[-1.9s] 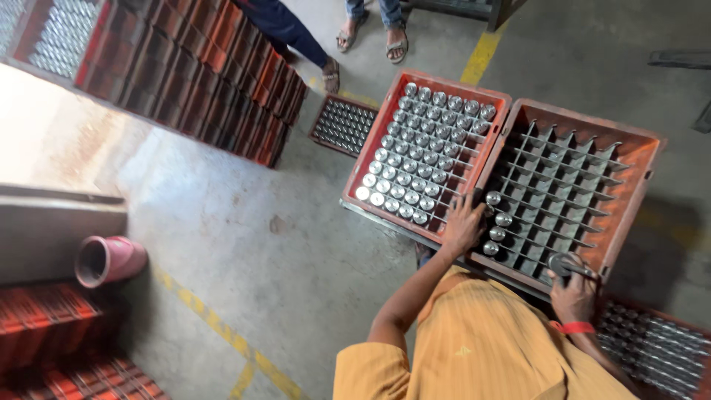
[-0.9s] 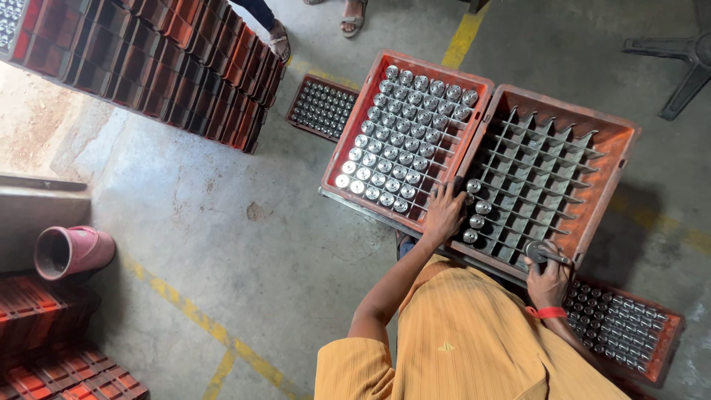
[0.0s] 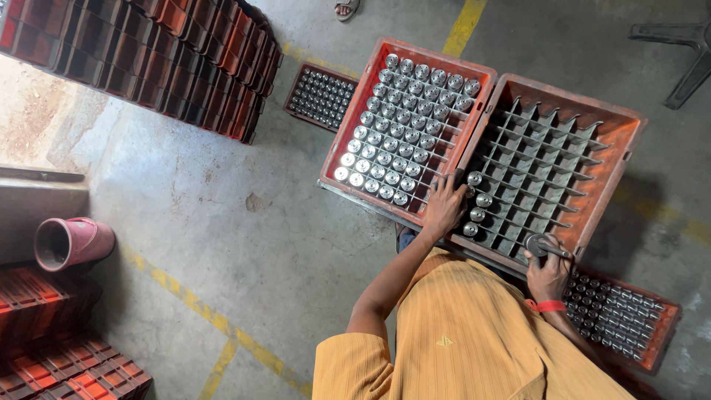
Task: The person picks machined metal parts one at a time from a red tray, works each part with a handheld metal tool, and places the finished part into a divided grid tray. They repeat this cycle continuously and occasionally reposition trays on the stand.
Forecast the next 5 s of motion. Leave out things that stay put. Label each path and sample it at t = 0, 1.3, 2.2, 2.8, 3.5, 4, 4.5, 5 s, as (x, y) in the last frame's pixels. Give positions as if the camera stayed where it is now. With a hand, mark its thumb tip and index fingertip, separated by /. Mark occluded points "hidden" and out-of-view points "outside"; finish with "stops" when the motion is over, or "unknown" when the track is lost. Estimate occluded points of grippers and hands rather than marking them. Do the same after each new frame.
metal pin tool with long handle: (547, 247) (546, 246) (548, 250) (585, 264) (584, 272) (555, 221) (548, 234) (537, 254)
shiny cylindrical metal part: (464, 103) (464, 103) (464, 103) (462, 104) (463, 99) (487, 226) (494, 237) (497, 255)
left hand: (464, 207)/(464, 188) (464, 206)/(463, 190) (463, 196)/(460, 182) (451, 109)/(456, 87) (464, 110)/(459, 91) (495, 238)/(491, 225) (495, 248)/(495, 235) (501, 273)/(506, 253)
right hand: (525, 250)/(542, 237) (526, 251)/(542, 239) (530, 253)/(547, 239) (551, 261)/(571, 253) (556, 268)/(574, 258) (529, 232)/(536, 217) (525, 242)/(532, 228) (514, 268)/(521, 250)

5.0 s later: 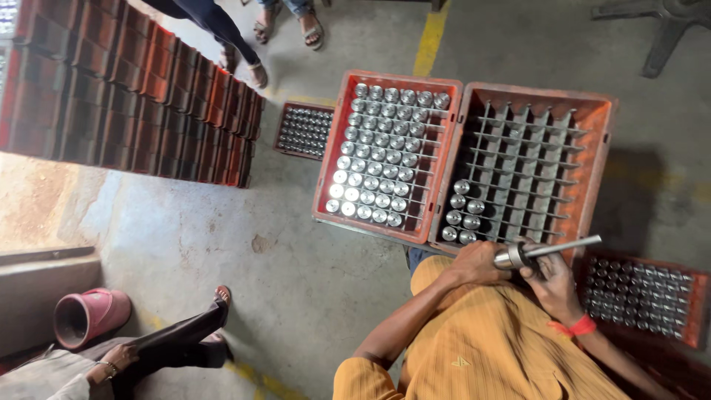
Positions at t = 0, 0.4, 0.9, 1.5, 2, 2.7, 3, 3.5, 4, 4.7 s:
metal pin tool with long handle: (544, 250) (640, 260) (608, 269) (616, 285) (612, 290) (550, 227) (546, 240) (593, 242) (595, 258) (606, 270)
shiny cylindrical metal part: (503, 259) (479, 199) (465, 171) stops
shiny cylindrical metal part: (442, 101) (442, 101) (442, 101) (442, 101) (441, 98) (491, 244) (500, 247) (491, 224) (477, 148) (472, 154)
left hand: (512, 276)/(513, 255) (489, 212)/(476, 186) (457, 181)/(469, 163) (444, 106)/(434, 84) (451, 104)/(433, 87) (495, 252)/(490, 240) (500, 259)/(500, 243) (508, 239)/(492, 211) (479, 146)/(485, 133) (396, 221)/(386, 203)
right hand: (524, 268)/(528, 249) (602, 262)/(618, 253) (572, 272)/(580, 261) (584, 285)/(593, 275) (583, 292)/(592, 281) (525, 243)/(528, 227) (519, 256)/(526, 235) (565, 253)/(572, 236) (562, 265)/(572, 249) (573, 275)/(581, 263)

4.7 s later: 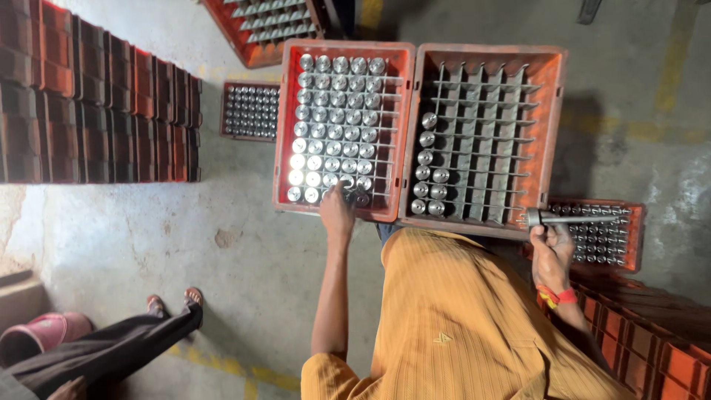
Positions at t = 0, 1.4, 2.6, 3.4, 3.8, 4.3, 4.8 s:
metal pin tool with long handle: (561, 219) (524, 196) (511, 207) (567, 202) (546, 211) (533, 203) (509, 184)
shiny cylindrical metal part: (361, 198) (359, 197) (475, 222) (442, 166) (440, 158) stops
shiny cylindrical metal part: (367, 151) (367, 151) (367, 151) (367, 151) (367, 151) (366, 153) (433, 193)
left hand: (361, 198)/(349, 181) (356, 197)/(344, 181) (475, 235)/(471, 216) (441, 185)/(432, 158) (421, 178)/(425, 156) (377, 152)/(357, 143) (445, 199)/(437, 185)
right hand: (533, 227)/(539, 215) (499, 209)/(499, 196) (490, 222)/(492, 207) (540, 212)/(546, 199) (521, 225)/(527, 210) (510, 218)/(513, 205) (491, 204)/(491, 187)

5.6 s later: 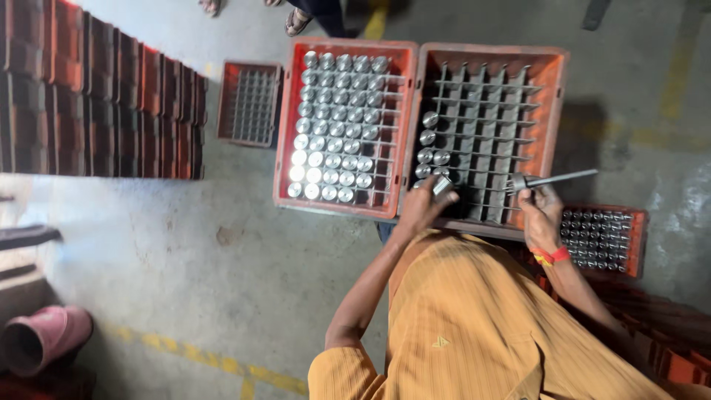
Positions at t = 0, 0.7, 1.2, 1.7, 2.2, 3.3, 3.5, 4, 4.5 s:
metal pin tool with long handle: (544, 180) (539, 205) (518, 193) (483, 174) (489, 184) (532, 187) (541, 192) (555, 201) (550, 204)
shiny cylindrical metal part: (441, 184) (444, 137) stops
shiny cylindrical metal part: (370, 132) (370, 131) (362, 130) (440, 203) (459, 213) (438, 199) (439, 202) (445, 121) (446, 121)
shiny cylindrical metal part: (366, 164) (366, 164) (366, 164) (366, 164) (366, 164) (366, 164) (366, 164) (366, 164) (383, 165)
left hand: (460, 198)/(442, 174) (387, 140)/(380, 123) (375, 137)/(359, 124) (445, 207)/(439, 198) (471, 226)/(462, 209) (454, 209)/(435, 187) (454, 211)/(434, 189) (443, 133)/(435, 104) (400, 173)/(393, 153)
right hand: (518, 194)/(521, 182) (514, 214)/(519, 205) (495, 201)/(499, 190) (466, 197)/(467, 180) (479, 206)/(474, 188) (513, 196)/(513, 187) (518, 205)/(519, 196) (530, 215)/(532, 203) (526, 214)/(528, 207)

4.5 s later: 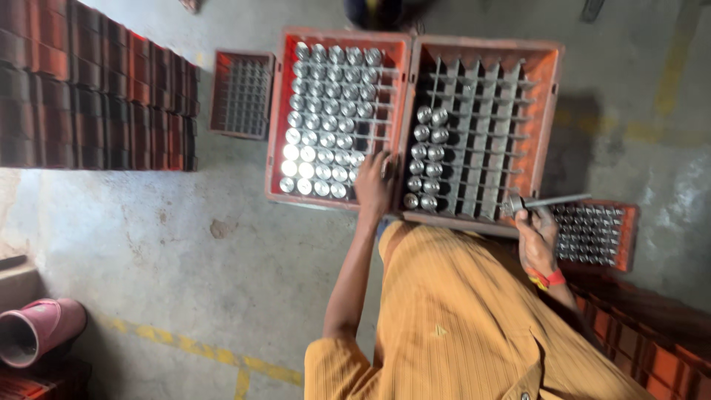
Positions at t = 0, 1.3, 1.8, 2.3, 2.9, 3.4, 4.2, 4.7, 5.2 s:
metal pin tool with long handle: (542, 202) (464, 186) (499, 191) (534, 197) (520, 194) (504, 193) (494, 192) (492, 204) (532, 212)
shiny cylindrical metal part: (375, 162) (429, 211) (440, 212) (423, 99) (416, 106) stops
shiny cylindrical metal part: (354, 174) (354, 174) (354, 174) (354, 174) (356, 175) (359, 177) (443, 218) (441, 227) (425, 109)
left hand: (393, 170)/(386, 149) (442, 219)/(435, 201) (452, 223)/(442, 205) (418, 108)/(431, 81) (361, 182)/(349, 164) (366, 170)/(368, 171) (455, 228)/(448, 215) (454, 239)/(442, 217) (417, 132)/(425, 93)
right hand: (518, 212)/(519, 205) (450, 208)/(450, 190) (480, 211)/(481, 194) (508, 209)/(513, 197) (499, 209)/(504, 199) (482, 209)/(483, 195) (473, 212)/(475, 196) (475, 222)/(478, 205) (504, 222)/(510, 210)

